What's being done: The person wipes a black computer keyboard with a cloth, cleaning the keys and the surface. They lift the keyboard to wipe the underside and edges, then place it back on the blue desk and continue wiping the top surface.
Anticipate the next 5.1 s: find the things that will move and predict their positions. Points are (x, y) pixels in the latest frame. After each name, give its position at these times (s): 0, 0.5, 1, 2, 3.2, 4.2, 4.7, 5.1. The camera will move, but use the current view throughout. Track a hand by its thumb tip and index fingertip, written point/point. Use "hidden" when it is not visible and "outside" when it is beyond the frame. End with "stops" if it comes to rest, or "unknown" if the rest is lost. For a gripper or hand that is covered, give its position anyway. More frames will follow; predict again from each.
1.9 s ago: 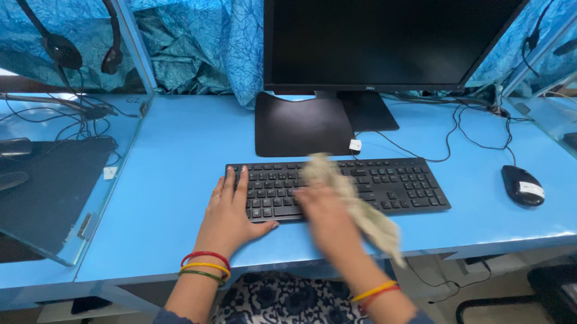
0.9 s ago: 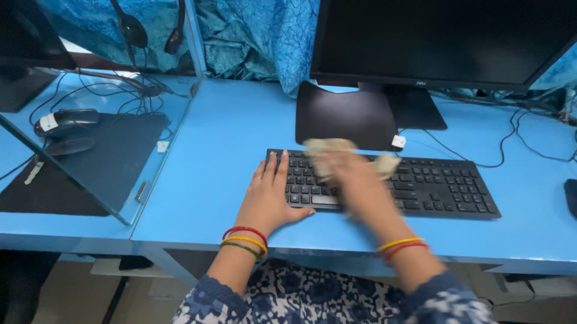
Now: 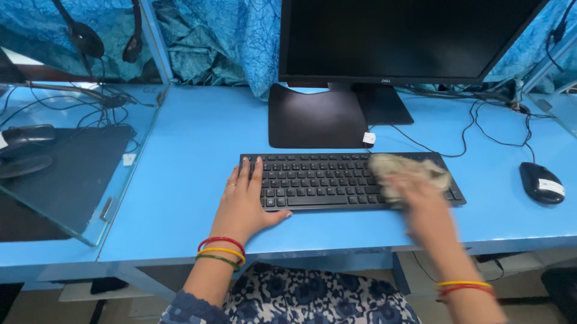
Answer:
black computer keyboard: (348, 182) (350, 180) (374, 182) (360, 160) (361, 159) (356, 159) (354, 157) (347, 158)
beige cleaning cloth: (408, 176) (363, 170) (356, 160) (333, 128) (306, 131) (330, 135) (366, 131) (387, 129)
left hand: (289, 215)/(256, 158) (287, 216)/(268, 157) (276, 194)/(260, 157) (255, 152)/(255, 144) (248, 152)/(241, 128) (240, 148)/(245, 138) (240, 145)/(245, 133) (239, 149)/(244, 138)
right hand: (407, 203)/(391, 176) (344, 214)/(343, 183) (370, 189)/(354, 166) (343, 143)/(345, 125) (281, 163)/(290, 139) (321, 152)/(329, 132) (314, 148)/(326, 129) (362, 142)/(377, 124)

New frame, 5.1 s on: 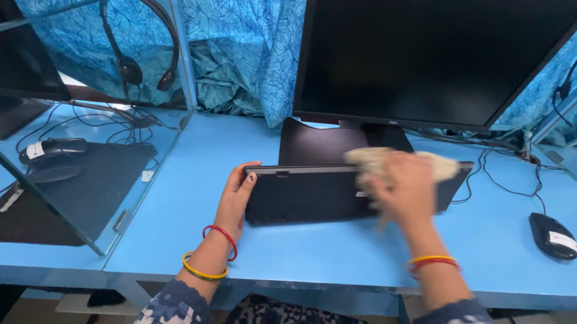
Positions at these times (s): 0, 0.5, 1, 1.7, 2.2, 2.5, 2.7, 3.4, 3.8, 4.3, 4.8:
beige cleaning cloth: (395, 167) (331, 173) (437, 174) (441, 182) (326, 176) (445, 181) (415, 174) (435, 178) (344, 169) (359, 171) (449, 187)
right hand: (370, 177)/(385, 161) (290, 189)/(301, 167) (416, 174)/(430, 162) (422, 182)/(435, 169) (298, 196)/(304, 169) (426, 180)/(440, 168) (373, 178)/(389, 161) (411, 173)/(427, 163) (325, 191)/(330, 163) (329, 192)/(337, 162) (436, 186)/(447, 175)

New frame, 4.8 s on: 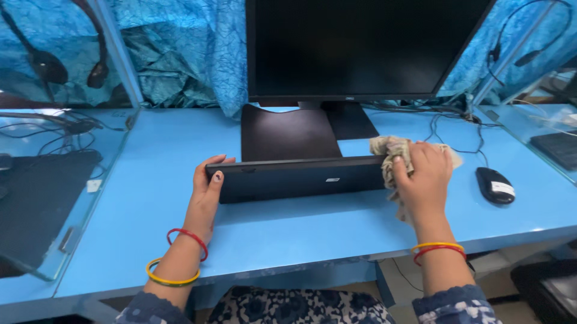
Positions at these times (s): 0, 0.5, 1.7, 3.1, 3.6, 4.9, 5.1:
black computer keyboard: (325, 178) (344, 186) (350, 186) (354, 185) (353, 185) (347, 183) (348, 183)
beige cleaning cloth: (406, 158) (357, 176) (357, 187) (352, 161) (289, 166) (358, 187) (331, 197)
left hand: (220, 173)/(221, 158) (236, 181)/(231, 157) (277, 206)/(269, 151) (256, 161)/(255, 145) (243, 155)/(236, 136) (275, 195)/(265, 148) (276, 210)/(275, 153)
right hand: (394, 159)/(404, 147) (347, 204)/(343, 170) (353, 206)/(335, 183) (346, 175)/(335, 156) (274, 185)/(255, 176) (345, 209)/(331, 188) (324, 226)/(309, 204)

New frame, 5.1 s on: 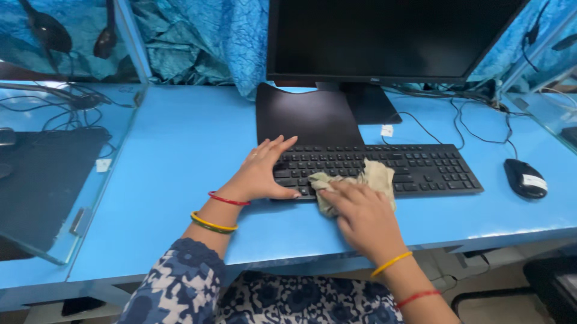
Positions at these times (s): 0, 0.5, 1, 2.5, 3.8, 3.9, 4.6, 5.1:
black computer keyboard: (373, 171) (376, 170) (375, 171) (370, 172) (340, 178) stops
beige cleaning cloth: (356, 185) (393, 170) (419, 173) (438, 177) (429, 185) (421, 187) (415, 184) (406, 184)
left hand: (296, 198)/(295, 138) (295, 208)/(302, 148) (296, 208)/(300, 148) (365, 209)/(368, 159) (320, 214)/(325, 158) (319, 214)/(326, 158) stops
right hand: (348, 216)/(332, 192) (384, 186)/(378, 168) (400, 185)/(395, 166) (431, 188)/(422, 167) (410, 196)/(401, 176) (399, 203)/(388, 182) (404, 198)/(393, 173) (392, 193)/(382, 174)

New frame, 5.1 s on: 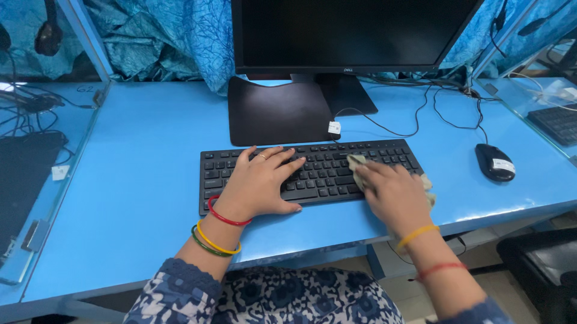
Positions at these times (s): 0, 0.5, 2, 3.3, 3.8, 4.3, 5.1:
beige cleaning cloth: (383, 179) (388, 187) (406, 200) (341, 201) (314, 198) (314, 198) (288, 192)
left hand: (297, 211)/(303, 160) (297, 212)/(302, 160) (308, 245)/(285, 187) (273, 245)/(235, 187) (273, 242)/(236, 186) (269, 238)/(229, 182) (237, 230)/(193, 177)
right hand: (370, 189)/(359, 170) (378, 198)/(367, 184) (385, 216)/(380, 189) (325, 224)/(314, 194) (298, 222)/(283, 193) (294, 220)/(280, 192) (264, 207)/(248, 185)

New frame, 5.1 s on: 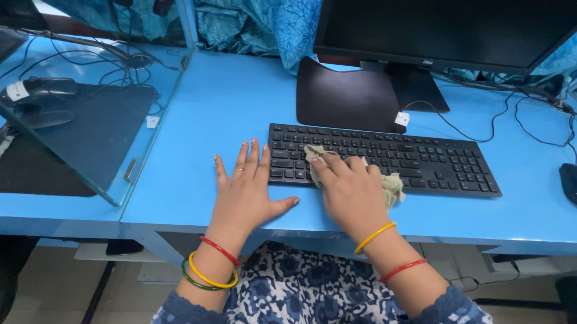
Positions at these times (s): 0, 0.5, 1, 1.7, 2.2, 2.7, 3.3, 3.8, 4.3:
beige cleaning cloth: (353, 176) (327, 157) (349, 150) (442, 171) (471, 167) (517, 201) (475, 189) (462, 183) (455, 176)
left hand: (296, 203)/(263, 146) (295, 203)/(262, 143) (298, 204)/(266, 144) (331, 202)/(314, 146) (332, 199)/(317, 148) stops
right hand: (328, 185)/(315, 162) (306, 167)/(287, 148) (328, 155)/(313, 129) (430, 175)/(412, 150) (456, 162)/(437, 145) (512, 202)/(497, 179) (467, 201)/(460, 172) (452, 188)/(433, 167) (440, 172)/(425, 151)

